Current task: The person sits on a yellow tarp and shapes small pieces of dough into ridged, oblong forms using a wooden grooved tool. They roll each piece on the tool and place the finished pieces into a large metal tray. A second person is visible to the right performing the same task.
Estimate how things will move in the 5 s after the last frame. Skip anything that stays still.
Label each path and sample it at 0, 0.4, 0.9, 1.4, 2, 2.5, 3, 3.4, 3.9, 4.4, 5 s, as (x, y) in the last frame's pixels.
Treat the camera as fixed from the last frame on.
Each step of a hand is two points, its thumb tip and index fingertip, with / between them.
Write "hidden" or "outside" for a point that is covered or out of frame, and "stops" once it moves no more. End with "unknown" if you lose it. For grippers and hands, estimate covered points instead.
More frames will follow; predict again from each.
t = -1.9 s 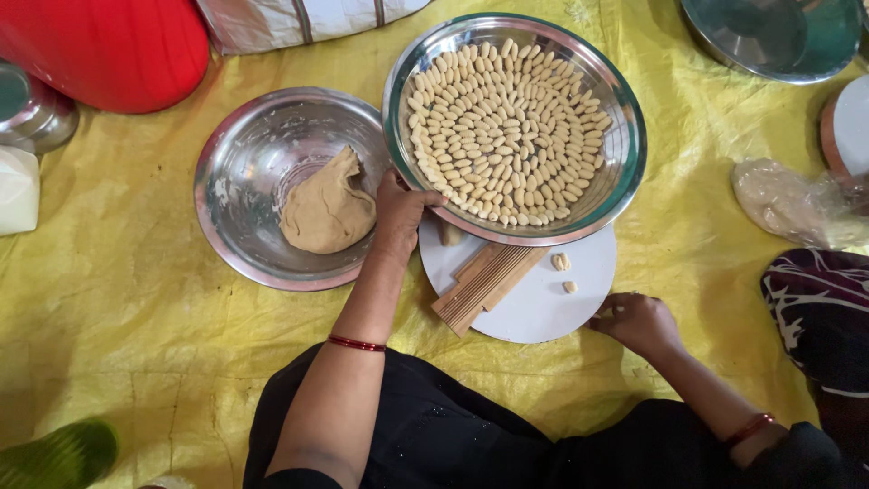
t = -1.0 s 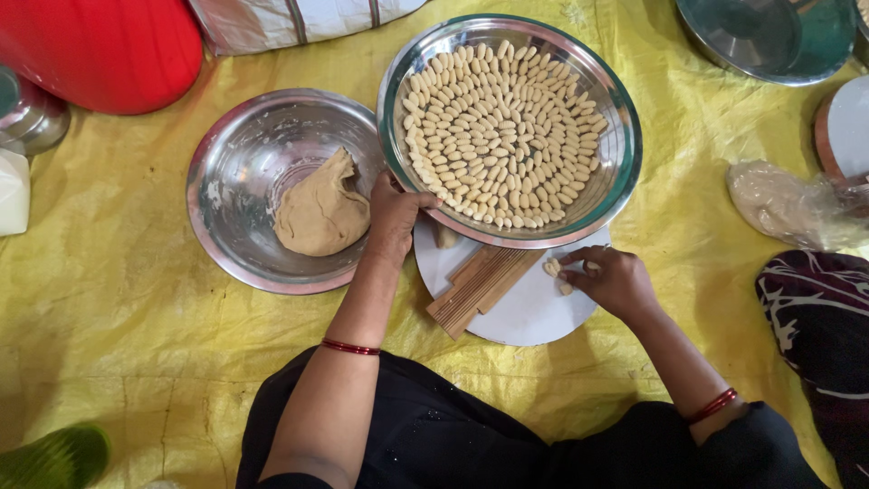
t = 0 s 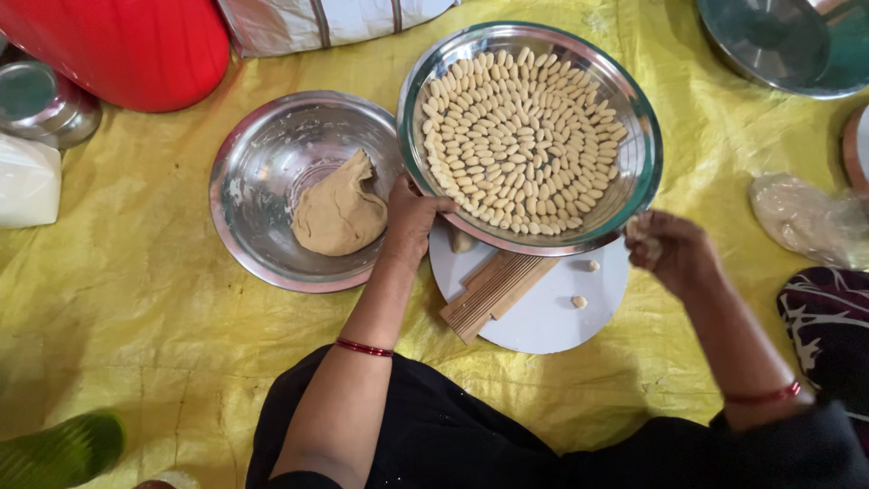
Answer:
handful of ridged dough pieces: (641, 236) (610, 201) (593, 207) (604, 208) (604, 204) (609, 208) (616, 199) (597, 213) (594, 214) (604, 219) (607, 214)
right hand: (649, 221)/(641, 222) (599, 215)/(602, 204) (581, 214)/(581, 204) (591, 217)/(588, 210) (596, 213)/(592, 199) (605, 221)/(594, 209) (602, 215)/(600, 201) (589, 227)/(589, 216) (589, 223)/(582, 218) (600, 230)/(587, 218) (605, 225)/(591, 218)

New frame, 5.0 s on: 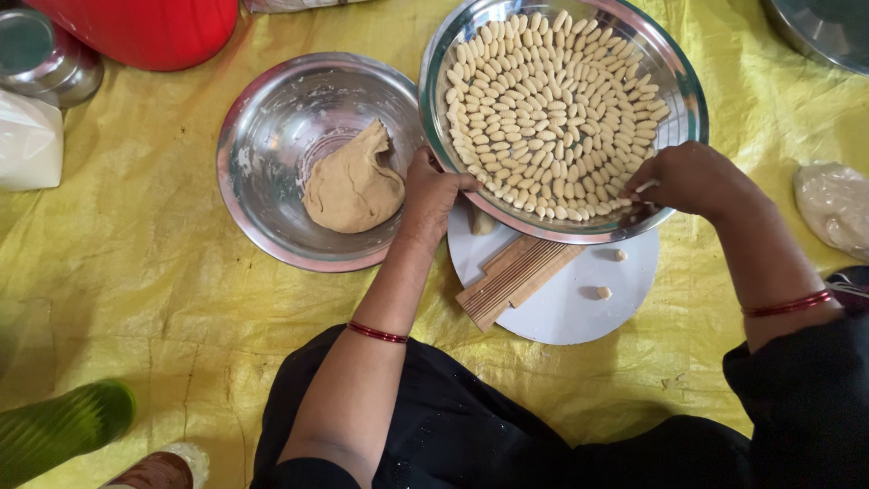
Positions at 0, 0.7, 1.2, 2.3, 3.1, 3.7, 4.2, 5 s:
handful of ridged dough pieces: (645, 187) (650, 172) (649, 177) (648, 169) hidden hidden hidden (666, 157)
right hand: (642, 200)/(627, 192) (646, 177)/(631, 167) (631, 194)/(638, 180) (635, 183)/(641, 165) (641, 179)/(643, 175) (645, 177)/(653, 170) (629, 185)/(645, 171) (670, 166)/(643, 151)

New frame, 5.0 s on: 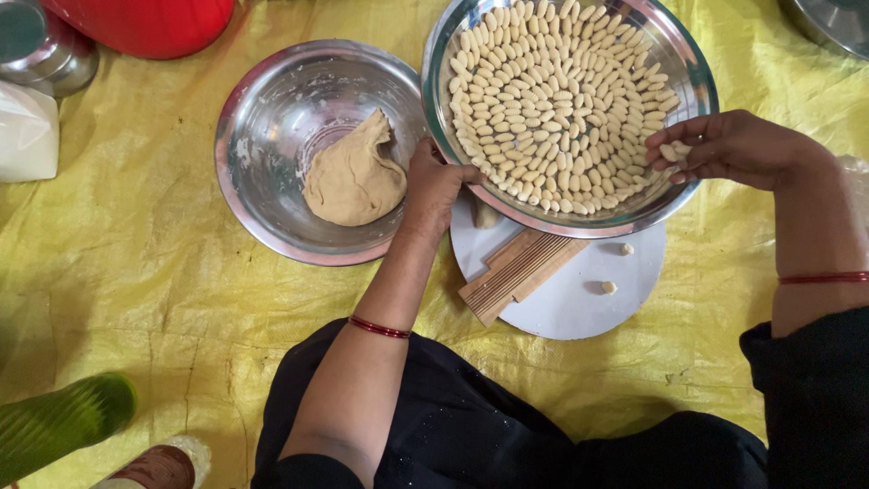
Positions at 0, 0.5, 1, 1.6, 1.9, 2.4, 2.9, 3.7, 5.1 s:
handful of ridged dough pieces: (673, 152) (677, 149) (665, 149) (686, 136) (673, 147) (670, 144) (670, 151) hidden hidden
right hand: (677, 161)/(650, 147) (666, 166)/(661, 149) (650, 167)/(659, 153) (691, 119)/(668, 116) (679, 139)/(663, 131) (655, 159)/(665, 139) (659, 164)/(664, 147) (662, 161)/(671, 149) (671, 148)/(674, 134)

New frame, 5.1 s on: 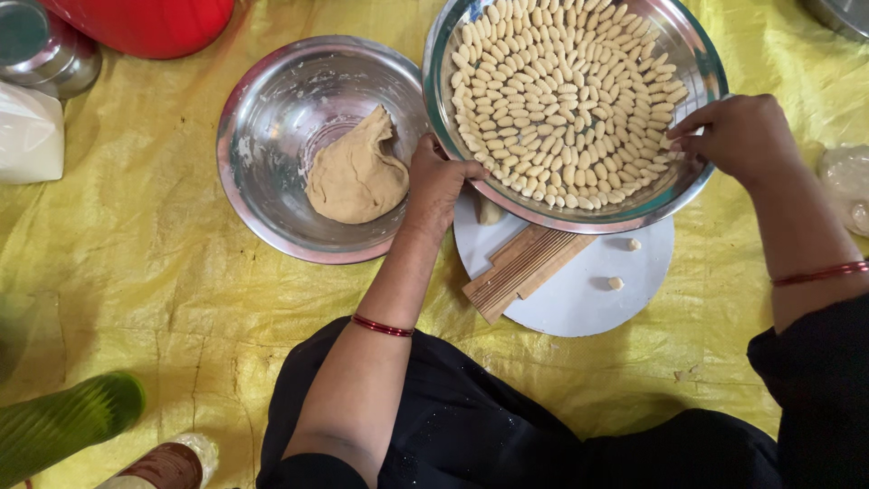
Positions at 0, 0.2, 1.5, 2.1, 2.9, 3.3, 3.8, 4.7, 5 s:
right hand: (674, 149)/(677, 134) (677, 150)/(671, 141) (680, 139)/(674, 133) (662, 146)/(679, 131) (689, 152)/(683, 134) (704, 124)/(699, 110) (700, 118)/(689, 110) (679, 130)/(690, 121) (709, 126)/(730, 121)

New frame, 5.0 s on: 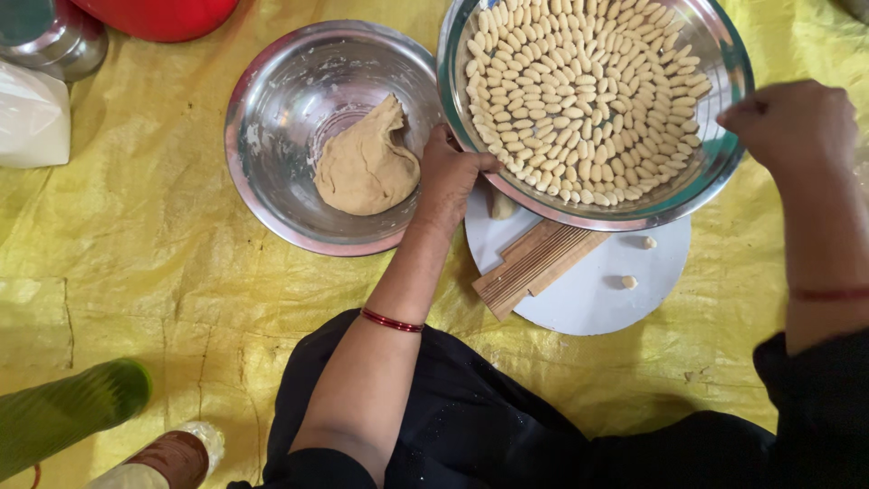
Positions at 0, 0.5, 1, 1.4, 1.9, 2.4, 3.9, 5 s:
large steel tray of shaped dough: (595, 90) (595, 85) (615, 42) (633, 9) outside stops
grooved wooden tool: (539, 265) (539, 265) (539, 265) (539, 265) (539, 265) (539, 265) (539, 265) (586, 269)
small dough piece: (649, 243) (649, 243) (649, 243) (649, 243) (649, 243) hidden hidden (607, 219)
left hand: (496, 164)/(470, 127) (492, 156)/(462, 117) (478, 134)/(465, 116) (482, 132)/(472, 115) (488, 131)/(488, 109) (517, 166)/(549, 150) (545, 222)/(588, 260) (551, 269)/(561, 244)
right hand: (724, 121)/(745, 116) (691, 173)/(679, 164) (680, 128)/(679, 120) (669, 106)/(669, 99) (655, 219)/(655, 185) (573, 259)/(583, 234) (502, 322)/(532, 220) (602, 218)/(603, 209)

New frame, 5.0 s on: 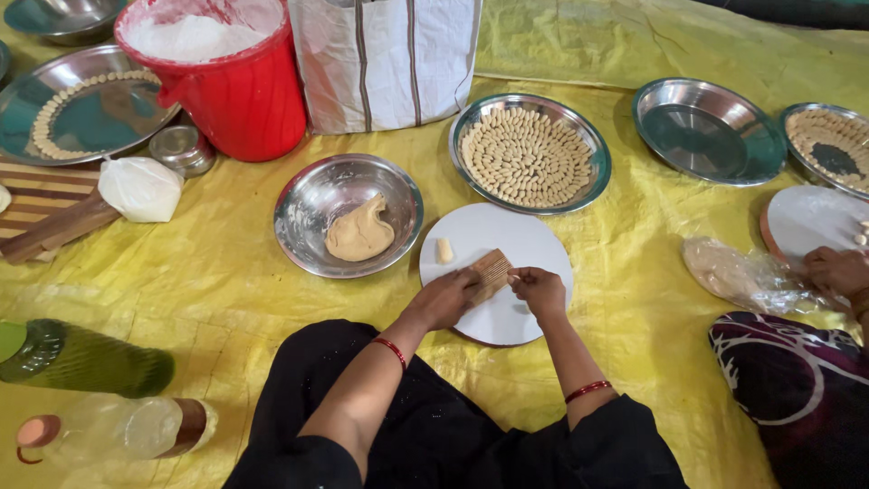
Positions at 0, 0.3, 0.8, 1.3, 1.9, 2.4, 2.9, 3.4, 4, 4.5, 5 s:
grooved wooden tool: (478, 278) (480, 274) (477, 260) (479, 256) (476, 260) (483, 268) (483, 274) (483, 274) (483, 274) (483, 274) hidden
small dough piece: (512, 277) (504, 273) (489, 266) (498, 252) (522, 239) (522, 239) (522, 239) (522, 239) (522, 239) hidden hidden
left hand: (472, 302)/(479, 288) (481, 294)/(484, 285) (474, 285)/(477, 272) (471, 284)/(476, 269) (472, 284)/(477, 268) (483, 270)/(483, 260) (527, 247)/(554, 234) (511, 248)/(545, 235) (456, 246)/(497, 244) (485, 243)/(534, 251) (487, 245)/(533, 235)
right hand: (510, 278)/(512, 274) (491, 281)/(498, 272) (487, 269)/(499, 255) (502, 241)/(515, 231) (537, 257)/(540, 248) (520, 296)/(527, 289) (494, 260)/(500, 208) (519, 255)/(528, 210) (553, 323)/(569, 319) (461, 280)/(472, 242) (441, 298)/(458, 231)

